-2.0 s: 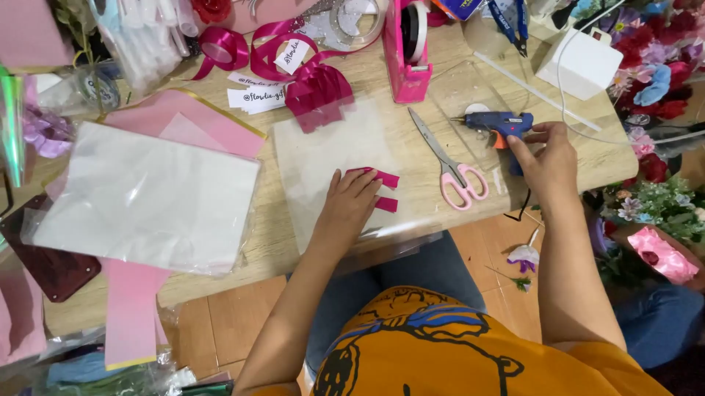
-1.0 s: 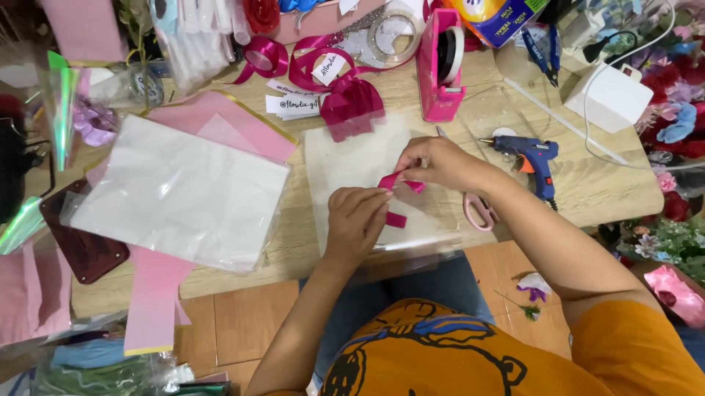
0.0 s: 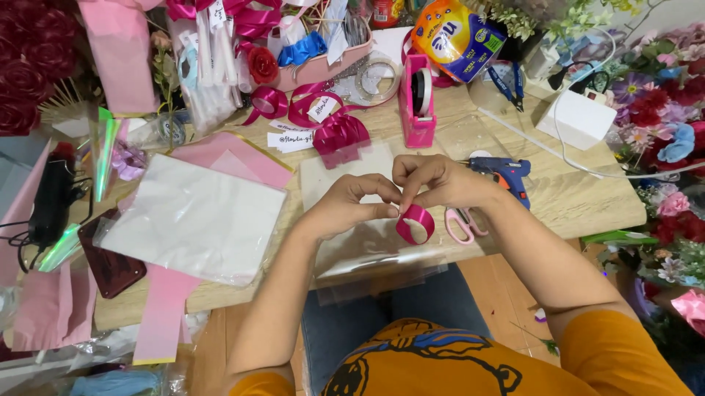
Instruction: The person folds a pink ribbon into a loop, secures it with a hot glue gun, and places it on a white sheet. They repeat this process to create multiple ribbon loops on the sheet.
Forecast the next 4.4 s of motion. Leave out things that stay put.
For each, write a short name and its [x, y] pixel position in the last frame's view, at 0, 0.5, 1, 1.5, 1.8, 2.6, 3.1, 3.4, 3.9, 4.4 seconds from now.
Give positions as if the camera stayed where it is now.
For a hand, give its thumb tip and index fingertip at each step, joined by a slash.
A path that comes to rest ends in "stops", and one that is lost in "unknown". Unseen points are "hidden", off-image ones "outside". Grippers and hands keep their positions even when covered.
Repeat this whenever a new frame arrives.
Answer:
pink ribbon loop: [416, 218] [420, 231] [400, 207] [384, 197] [368, 155] [333, 138] stops
left hand: [402, 214]/[405, 203] [407, 230]/[409, 218] [384, 215]/[382, 208] [364, 200]/[361, 196] [346, 169]/[343, 165] [323, 146]/[320, 143] [322, 147]/[317, 146] [324, 148]/[325, 145] [329, 156]/[325, 146] [333, 160]/[326, 142]
right hand: [408, 212]/[401, 209] [411, 225]/[404, 222] [415, 199]/[400, 197] [396, 224]/[392, 217] [388, 178]/[383, 170] [347, 145]/[341, 133] [342, 149]/[337, 134] [344, 146]/[339, 132] stops

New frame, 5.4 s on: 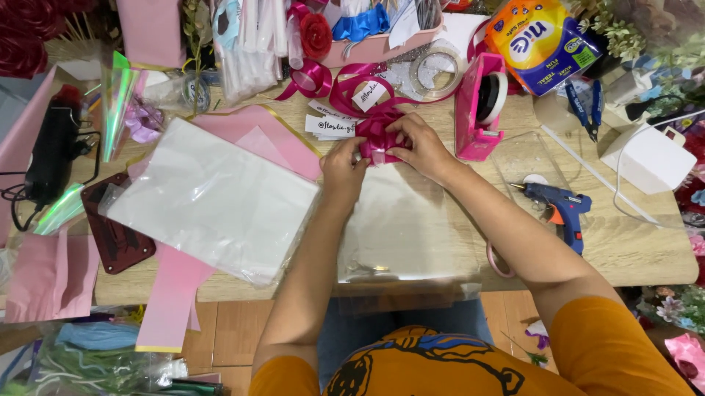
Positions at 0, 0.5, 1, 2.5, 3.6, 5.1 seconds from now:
pink ribbon loop: [379, 139] [384, 138] [394, 135] stops
stack of clear plastic sheets: [399, 225] [399, 225] [399, 225] [399, 225] [399, 225] [411, 234]
left hand: [368, 162]/[366, 141] [368, 163]/[368, 148] [384, 187]/[373, 158] [365, 203]/[367, 188] [339, 302]/[343, 308] [378, 301]/[376, 286]
right hand: [390, 151]/[388, 128] [403, 165]/[395, 147] [403, 175]/[388, 156] [428, 259]/[429, 221] [494, 275]/[492, 271] [475, 285]/[476, 256]

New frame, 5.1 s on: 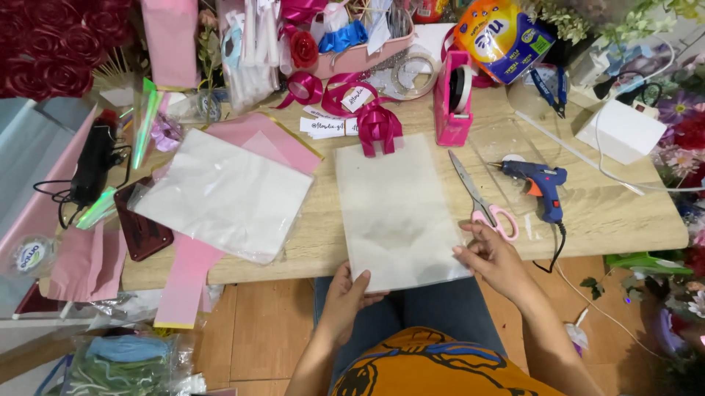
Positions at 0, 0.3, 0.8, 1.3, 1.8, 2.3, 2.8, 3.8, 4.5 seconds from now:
stack of clear plastic sheets: [399, 215] [399, 209] [407, 217] [393, 175] [389, 188] stops
left hand: [367, 271]/[367, 261] [347, 238]/[345, 227] [364, 240]/[356, 218] [351, 207]/[335, 176] [337, 204]/[328, 187] [326, 199]/[326, 190] [337, 202]/[338, 193] [324, 204]/[329, 197] [320, 202]/[326, 195]
right hand: [456, 251]/[458, 228] [443, 232]/[451, 199] [444, 202]/[435, 180] [439, 170]/[431, 146] [427, 193]/[427, 173] [424, 196]/[428, 173] [423, 198]/[433, 171] [427, 200]/[429, 174] [434, 192]/[434, 175]

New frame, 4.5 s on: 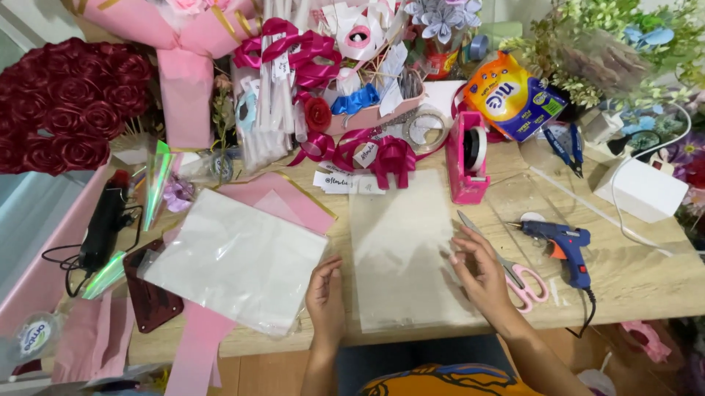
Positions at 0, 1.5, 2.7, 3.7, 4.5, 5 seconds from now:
single clear plastic sheet: hidden hidden hidden [272, 272] [317, 303] [365, 277]
left hand: [335, 271]/[341, 263] [288, 290]/[290, 279] [311, 287]/[303, 279] [334, 301]/[333, 305] [382, 317]/[387, 314] [433, 309]/[435, 299]
right hand: [453, 259]/[452, 241] [453, 260]/[450, 252] [451, 262]/[447, 255] [458, 261]/[453, 254] [407, 340]/[392, 291] [401, 344]/[390, 305]

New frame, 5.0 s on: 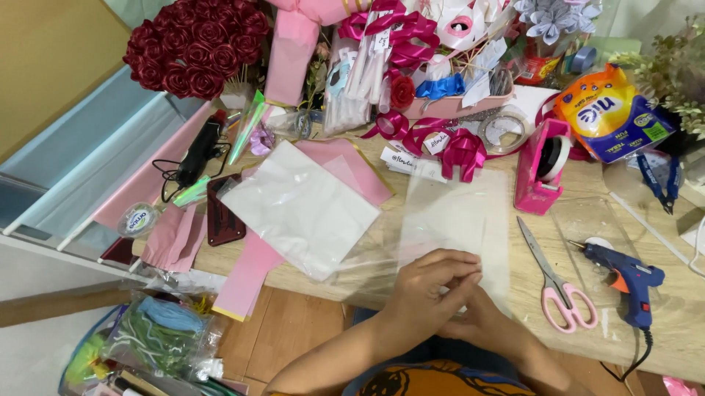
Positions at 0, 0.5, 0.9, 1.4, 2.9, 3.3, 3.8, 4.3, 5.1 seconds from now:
single clear plastic sheet: [413, 242] [453, 246] [488, 256] [443, 230] [464, 216] [459, 232] stops
left hand: [476, 278]/[480, 269] [464, 281]/[462, 257] [442, 249]/[437, 217] [410, 232]/[410, 223] [408, 234]/[414, 212] [414, 230]/[419, 215] [418, 237]/[419, 223] [408, 228]/[412, 217] [391, 222]/[398, 219]
right hand: [430, 316]/[427, 280] [488, 273]/[487, 247] [541, 266]/[543, 230] [520, 251]/[532, 213] [507, 239]/[531, 207] [497, 244]/[516, 209] [498, 247]/[514, 213] [509, 262]/[509, 246] [502, 278]/[500, 264]

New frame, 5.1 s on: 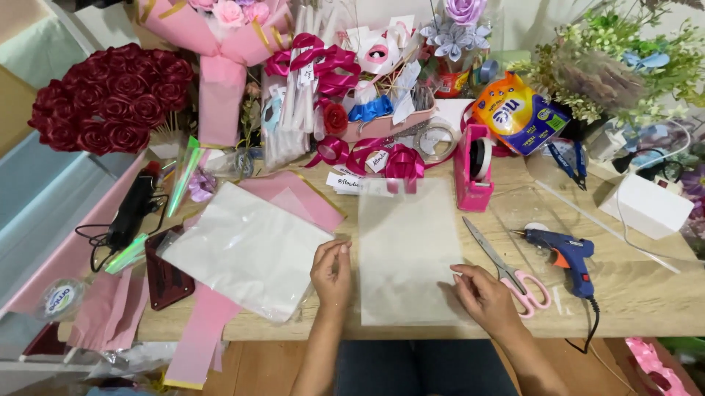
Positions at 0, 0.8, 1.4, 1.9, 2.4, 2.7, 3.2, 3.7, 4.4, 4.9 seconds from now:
left hand: [342, 248]/[349, 243] [344, 248]/[347, 265] [351, 248]/[358, 266] [352, 242]/[356, 261] [354, 243]/[358, 265] [361, 250]/[353, 235] [355, 248]/[357, 239] [358, 245]/[361, 240] [353, 244]/[358, 253] [355, 245]/[358, 253]

